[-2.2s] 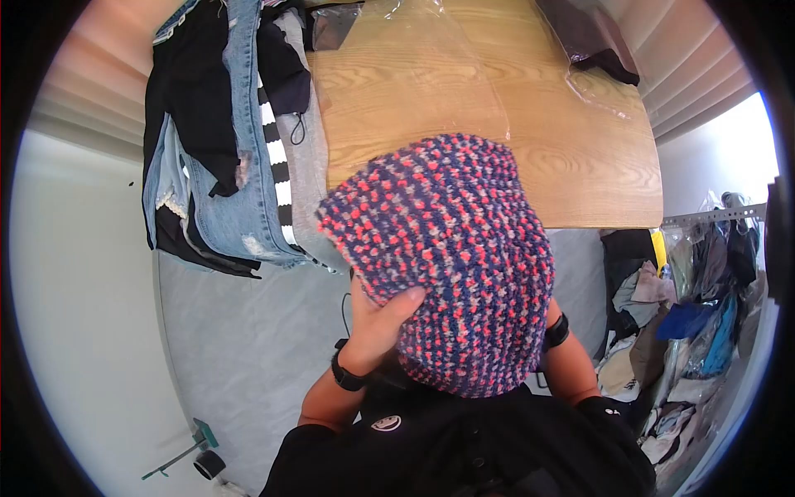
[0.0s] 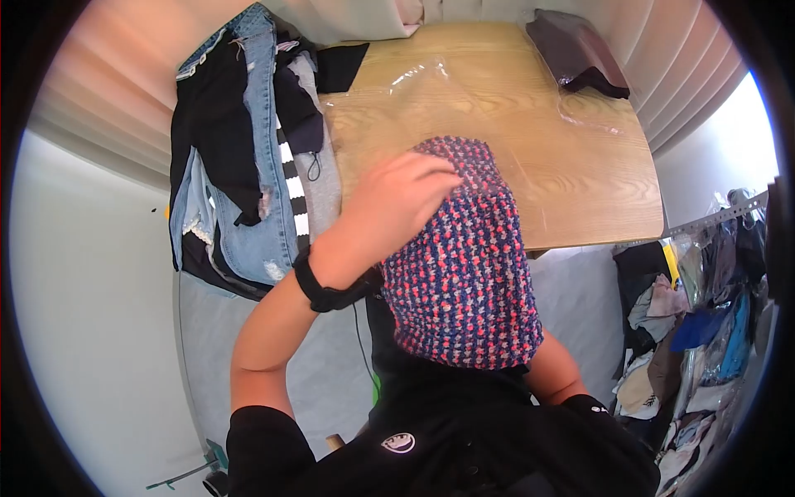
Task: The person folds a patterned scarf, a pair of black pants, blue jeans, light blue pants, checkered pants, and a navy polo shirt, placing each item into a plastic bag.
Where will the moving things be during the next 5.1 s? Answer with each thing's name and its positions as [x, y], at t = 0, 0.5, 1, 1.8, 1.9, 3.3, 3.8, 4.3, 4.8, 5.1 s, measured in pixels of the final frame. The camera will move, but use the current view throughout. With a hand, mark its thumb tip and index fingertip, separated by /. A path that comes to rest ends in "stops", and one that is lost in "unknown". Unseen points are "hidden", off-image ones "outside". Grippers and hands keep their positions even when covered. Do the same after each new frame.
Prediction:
pink and navy knitted scarf: hidden hidden [470, 192] [418, 133] [416, 130] outside [582, 47] [578, 49] [584, 56] [584, 56]
clear plastic bag: [429, 130] [440, 132] [449, 133] [419, 139] [415, 135] [608, 8] [587, 59] [585, 63] stops
left hand: [445, 194]/[457, 175] [377, 237]/[350, 210] [417, 258]/[407, 228] [370, 229]/[390, 232] [369, 230]/[386, 228] [440, 224]/[434, 212] [439, 228]/[432, 216] [434, 227]/[428, 216] [269, 211]/[256, 199] [215, 197]/[216, 195]

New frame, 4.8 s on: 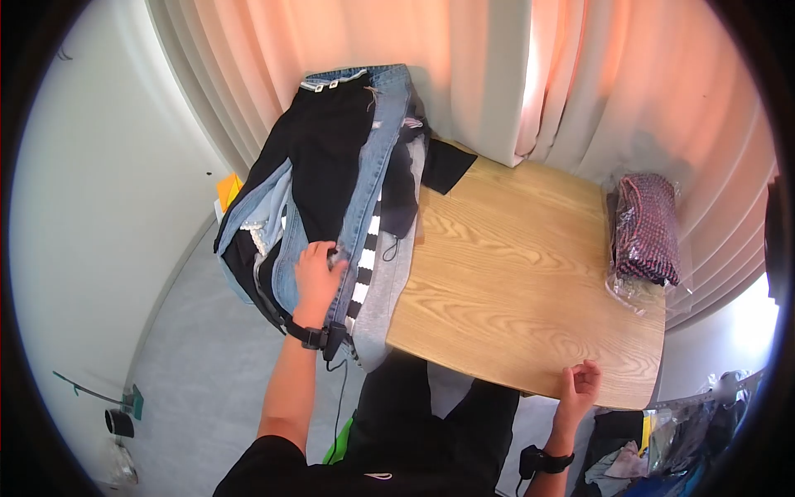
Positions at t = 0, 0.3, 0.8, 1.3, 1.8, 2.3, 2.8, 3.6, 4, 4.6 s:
black pants with white lettering: [325, 155] [321, 148] [253, 262] [287, 276] [313, 269] [478, 333] [534, 334] [526, 338] [510, 316] [509, 316]
left hand: [339, 259]/[333, 243] [310, 229]/[309, 225] [188, 387]/[192, 396] [188, 337]/[189, 331] [203, 326]/[191, 311] [330, 307]/[314, 298] [333, 349]/[337, 304] [360, 272]/[359, 276] [372, 260]/[353, 264] [379, 275]/[356, 272]
right hand: [571, 366]/[587, 356] [555, 363]/[570, 351] [487, 360]/[492, 334] [324, 202]/[336, 176] [406, 177]/[413, 167] [637, 329]/[640, 322] [602, 416]/[631, 384] [654, 369]/[656, 359] [636, 324]/[643, 321] [628, 363]/[617, 360]

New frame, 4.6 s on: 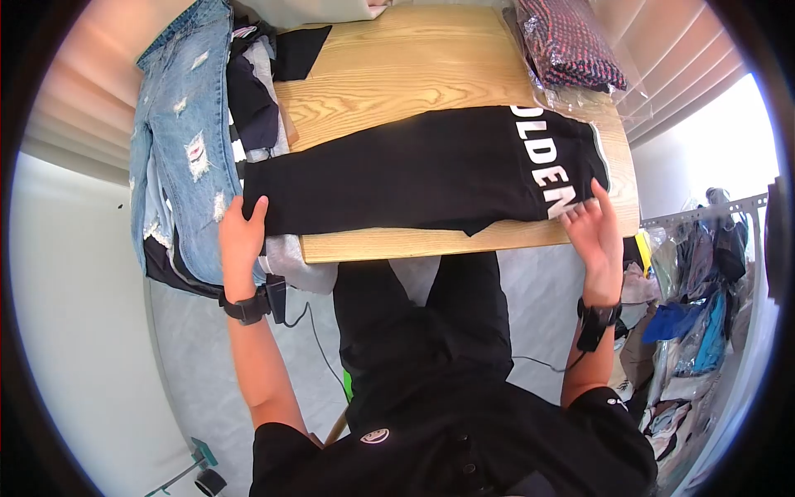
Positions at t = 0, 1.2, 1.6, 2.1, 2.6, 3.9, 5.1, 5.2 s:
black pants with white lettering: [429, 171] [460, 174] [402, 173] [406, 162] [445, 135] [450, 147] [428, 223] [428, 226]
clear plastic bag: hidden hidden hidden hidden hidden [672, 224] [422, 151] [422, 135]
left hand: [270, 198]/[252, 208] [301, 181]/[309, 175] [309, 182]/[310, 176] [330, 202]/[311, 173] [348, 209]/[355, 212] [398, 181]/[367, 158] [394, 272]/[393, 253] [398, 272]/[403, 259]
right hand: [596, 185]/[581, 184] [543, 122]/[562, 95] [351, 234]/[337, 187] [473, 199]/[475, 160] [756, 260]/[767, 246] [727, 368]/[736, 360] [464, 198]/[475, 155] [466, 175]/[477, 134]

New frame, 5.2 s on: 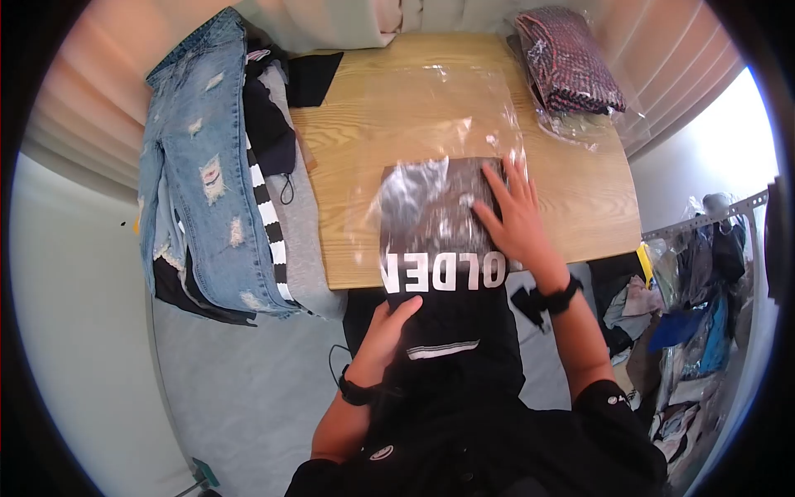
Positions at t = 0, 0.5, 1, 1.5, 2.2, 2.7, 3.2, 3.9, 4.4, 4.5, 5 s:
black pants with white lettering: [445, 255] [451, 302] [519, 335] [517, 329] [471, 273] [474, 279] [492, 269] [479, 221] [468, 158] [467, 162] [474, 209]
clear plastic bag: [441, 168] [466, 148] [466, 148] [466, 148] [498, 170] [495, 172] [492, 175] [462, 175] [463, 170] [467, 174] [482, 222]
left hand: [420, 300]/[423, 288] [438, 359]/[438, 328] [505, 362]/[514, 357] [440, 192]/[454, 172] [445, 226]/[457, 213] [448, 354]/[452, 313] [482, 329]/[486, 294] [462, 306]/[480, 280] [461, 305]/[478, 275] [457, 298]/[472, 278] [487, 361]/[504, 351]
right hand: [484, 207]/[493, 167] [521, 310]/[521, 283] [537, 332]/[501, 323] [552, 331]/[518, 319] [509, 286]/[482, 276] unknown

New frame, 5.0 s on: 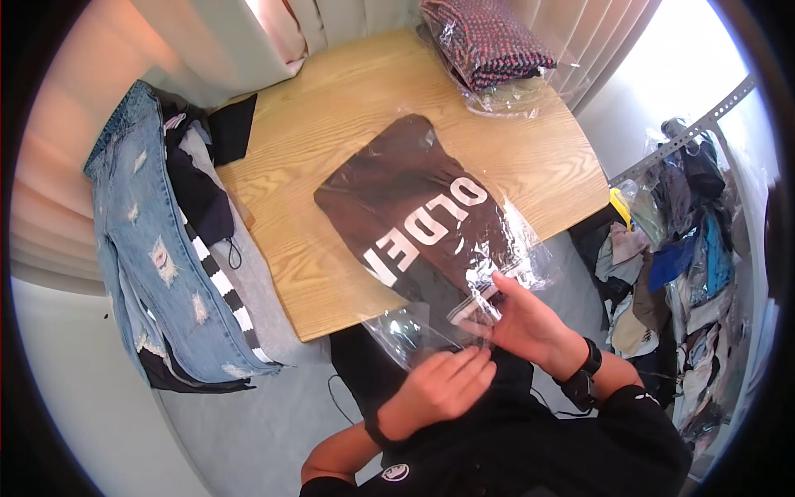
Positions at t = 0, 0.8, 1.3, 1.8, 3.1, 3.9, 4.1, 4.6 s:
black pants with white lettering: [420, 221] outside [493, 29] [486, 26] stops
clear plastic bag: [429, 236] [500, 2] [496, 33] stops
ripped blue jeans: [147, 234] [147, 234] [147, 234] [144, 245] [150, 284] [199, 355] [208, 332] [304, 308]
left hand: [479, 375]/[494, 360] [411, 274]/[401, 248] [404, 272]/[401, 256] [238, 316]/[224, 307] [172, 452]/[166, 422] outside [240, 496]/outside [230, 433]/[218, 432]
right hand: [498, 277]/[477, 275] [558, 24]/[540, 23] [555, 60]/[540, 74] [486, 224]/[490, 202] [479, 211]/[480, 202] [204, 247]/[210, 216] [248, 177]/[256, 143] [527, 167]/[534, 144]

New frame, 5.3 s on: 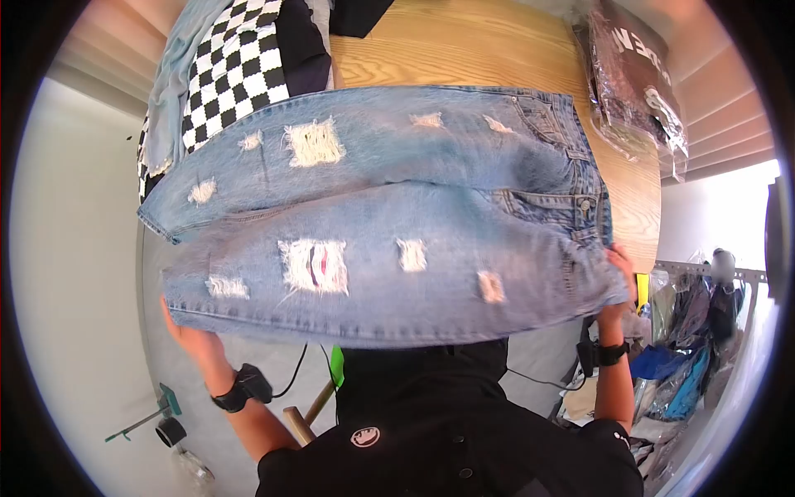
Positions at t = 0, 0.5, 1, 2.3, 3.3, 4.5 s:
ripped blue jeans: [397, 209] [355, 197] [330, 202] [350, 202] [516, 201] [416, 162]
left hand: [184, 294]/[181, 281] [160, 227]/[152, 203] [167, 217]/[161, 220] [157, 241]/[166, 220] [433, 234]/[440, 189] [427, 265]/[438, 256]
right hand: [608, 270]/[612, 259] [633, 145]/[636, 144] [602, 154]/[602, 151] [624, 206]/[616, 192] [620, 233]/[617, 215] [481, 253]/[472, 199]

